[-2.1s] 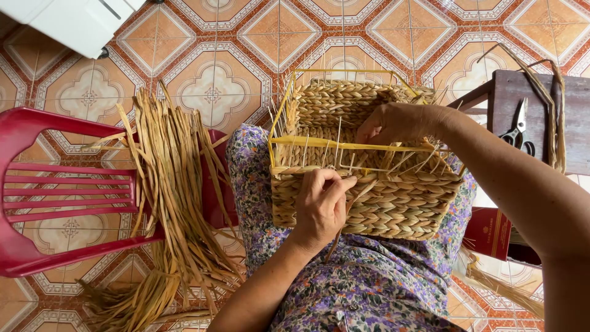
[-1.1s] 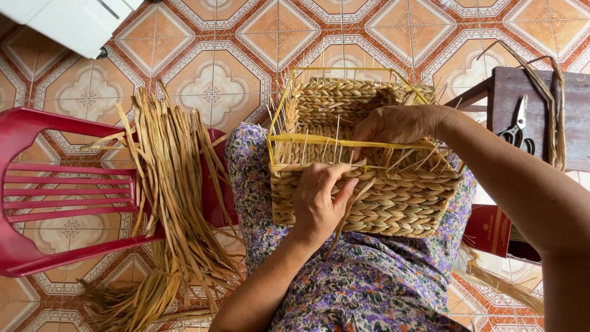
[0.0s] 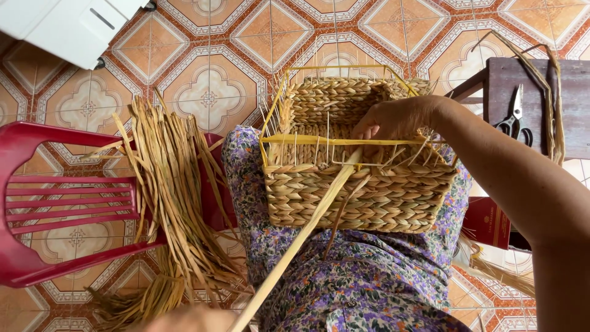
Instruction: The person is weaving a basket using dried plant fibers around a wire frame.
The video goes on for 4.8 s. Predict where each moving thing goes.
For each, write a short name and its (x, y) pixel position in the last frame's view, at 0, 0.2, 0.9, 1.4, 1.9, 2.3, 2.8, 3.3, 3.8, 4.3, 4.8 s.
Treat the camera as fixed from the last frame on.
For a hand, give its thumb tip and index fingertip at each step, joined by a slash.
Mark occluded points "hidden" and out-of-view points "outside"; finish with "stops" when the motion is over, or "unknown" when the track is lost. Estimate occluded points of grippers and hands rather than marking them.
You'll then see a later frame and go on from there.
woven basket with yellow wire frame: (357, 153) (361, 152) (363, 155) (358, 159) (364, 164) (368, 157) (371, 164) (366, 162) (358, 164) (365, 161) (371, 161)
long pale dried fiber strand: (293, 251) (283, 247) (304, 252) (247, 206) (244, 218) (259, 219) (240, 212) (249, 213) (320, 198) (291, 222) (291, 222)
tan dried fiber strand: hidden hidden hidden hidden hidden hidden hidden hidden hidden (201, 153) (212, 158)
left hand: (302, 226)/(296, 219) (292, 217)/(286, 199) (336, 238)/(346, 219) (262, 187)/(269, 175) (258, 199)/(273, 190) (311, 252)/(306, 248) (330, 190)/(331, 191) (348, 170)/(347, 151) (308, 180)/(300, 177) (210, 175)/(210, 175) (230, 177)/(224, 178)
right hand: (367, 154)/(353, 150) (362, 125)/(354, 128) (379, 173)/(411, 134) (422, 174)/(452, 143) (467, 175)/(450, 155) (472, 169)/(458, 151) (369, 187)/(366, 172) (369, 172)/(370, 164) (349, 175)/(347, 170) (404, 182)/(404, 181) (400, 190)/(397, 188)

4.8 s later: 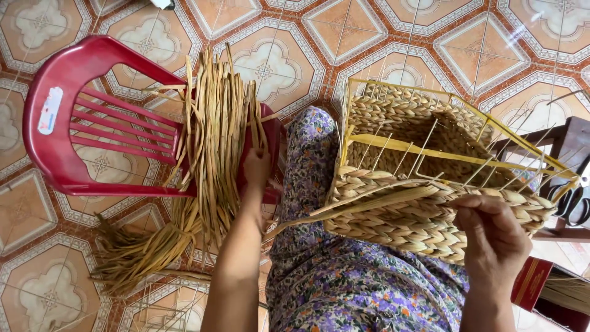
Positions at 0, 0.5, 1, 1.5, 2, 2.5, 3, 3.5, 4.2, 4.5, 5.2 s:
long pale dried fiber strand: (346, 209) (346, 209) (346, 209) (346, 209) (346, 209) (346, 209) (317, 203) (398, 153) (339, 171) (368, 167) hidden
tan dried fiber strand: (256, 129) (278, 122) (363, 213) (385, 192) (430, 184) (431, 190) (413, 186) (378, 183) (400, 193) (374, 194) (365, 180)
left hand: (267, 152)/(262, 151) (250, 159)/(265, 158) (345, 218)/(351, 187) (426, 321)/(428, 309) (415, 183)/(417, 177) (427, 179)/(421, 174) (393, 190)/(396, 181) (380, 159)/(375, 149) (398, 180)/(407, 172) (359, 171)/(358, 163) (349, 185)/(345, 173)
right hand: (465, 208)/(465, 204) (442, 214)/(445, 193) (382, 221)/(388, 219) (434, 181)/(442, 163) (440, 200)/(455, 200) (433, 206)/(442, 201) (436, 163)/(445, 158) (416, 175)/(420, 166) (421, 171)/(423, 164) (409, 178)/(415, 174) (385, 190)/(383, 176)

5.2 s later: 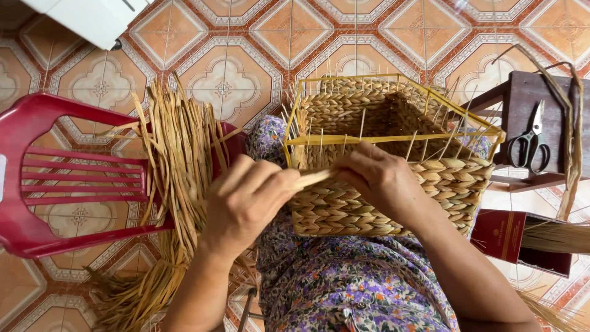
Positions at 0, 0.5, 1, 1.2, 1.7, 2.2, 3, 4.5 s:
tan dried fiber strand: (313, 178) (285, 174) (263, 188) hidden hidden hidden hidden hidden
left hand: (300, 185)/(291, 175) (346, 168)/(350, 158) (302, 182)/(302, 170) (307, 186)/(295, 162) (301, 197)/(301, 196) (316, 178)/(324, 151) (257, 172)/(261, 166) (322, 196)/(317, 188)
right hand: (335, 183)/(331, 170) (354, 163)/(353, 150) (343, 171)/(338, 162) (342, 158)/(347, 153) (326, 187)/(321, 159) (333, 164)/(333, 155) (323, 160)/(329, 156) (317, 158)/(317, 146)

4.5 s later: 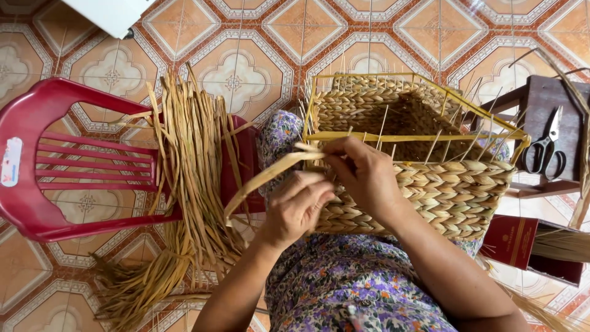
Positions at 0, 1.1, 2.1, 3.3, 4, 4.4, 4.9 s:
woven basket with yellow wire frame: (409, 157) (408, 159) (409, 158) (394, 155) (399, 156) stops
black-handled scissors: (548, 145) (548, 145) (548, 145) (548, 145) (548, 145) (570, 133) (561, 148)
left hand: (336, 196)/(331, 188) (285, 172)/(283, 158) (306, 177)/(298, 176) (278, 154)/(282, 137) (255, 149)/(258, 145) (249, 154)/(259, 157) (239, 173)/(247, 178)
right hand: (332, 157)/(332, 145) (310, 183)/(307, 155) (319, 156)/(317, 147) outside (556, 169)/(572, 164) (559, 170)/(579, 164) (543, 166)/(574, 171)

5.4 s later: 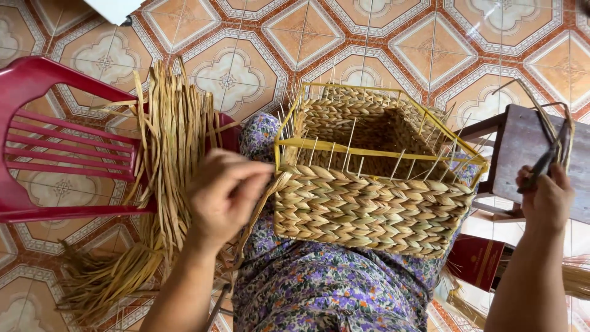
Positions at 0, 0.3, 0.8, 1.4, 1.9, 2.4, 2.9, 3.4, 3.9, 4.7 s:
woven basket with yellow wire frame: (376, 170) (384, 169) (388, 166) (386, 166) (387, 165) (387, 166) (384, 164) (384, 166) (387, 168) (375, 168)
black-handled scissors: (544, 161) (517, 214) (407, 181) (437, 186) (401, 182) (404, 185) (445, 196) (439, 191) (441, 194) (497, 191)
left hand: (266, 172)/(264, 167) (360, 141)/(353, 116) (370, 144)/(365, 141) (368, 147)/(365, 144) (370, 150)/(368, 146) (372, 135)/(366, 137) (375, 156)/(369, 144) (373, 162)/(370, 157) (378, 166)/(374, 161) (413, 166)/(407, 155)
right hand: (535, 181)/(541, 163) (499, 228)/(518, 192) (422, 226)/(432, 184) (446, 252)/(468, 199) (413, 229)/(424, 184) (418, 229)/(417, 188) (433, 249)/(447, 199) (423, 238)/(433, 188) (428, 233)/(429, 194) (439, 232)/(452, 192)

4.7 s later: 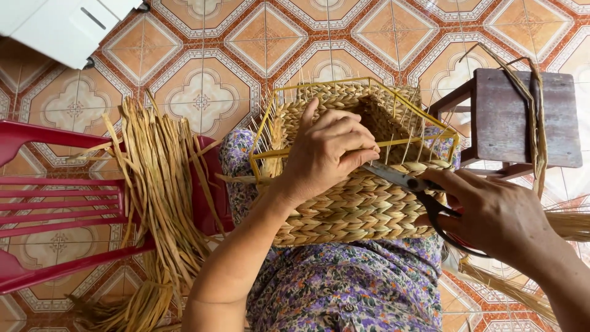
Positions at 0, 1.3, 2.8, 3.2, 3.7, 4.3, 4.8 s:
woven basket with yellow wire frame: (353, 163) (352, 164) (352, 165) (353, 164) (357, 158) (346, 160) (364, 159)
black-handled scissors: (419, 187) (440, 188) (335, 214) (369, 219) (367, 212) (381, 228) (458, 237)
left hand: (378, 159)/(370, 149) (396, 148)/(388, 144) (307, 182)/(320, 171) (339, 183)/(350, 168) (364, 168)/(373, 152) (362, 170)/(363, 152) (356, 168)/(358, 159)
right hand: (418, 217)/(424, 175) (441, 211)/(445, 178) (355, 211)/(332, 194) (382, 222)/(364, 197) (383, 217)/(367, 191) (386, 240)/(382, 208) (434, 230)/(463, 213)

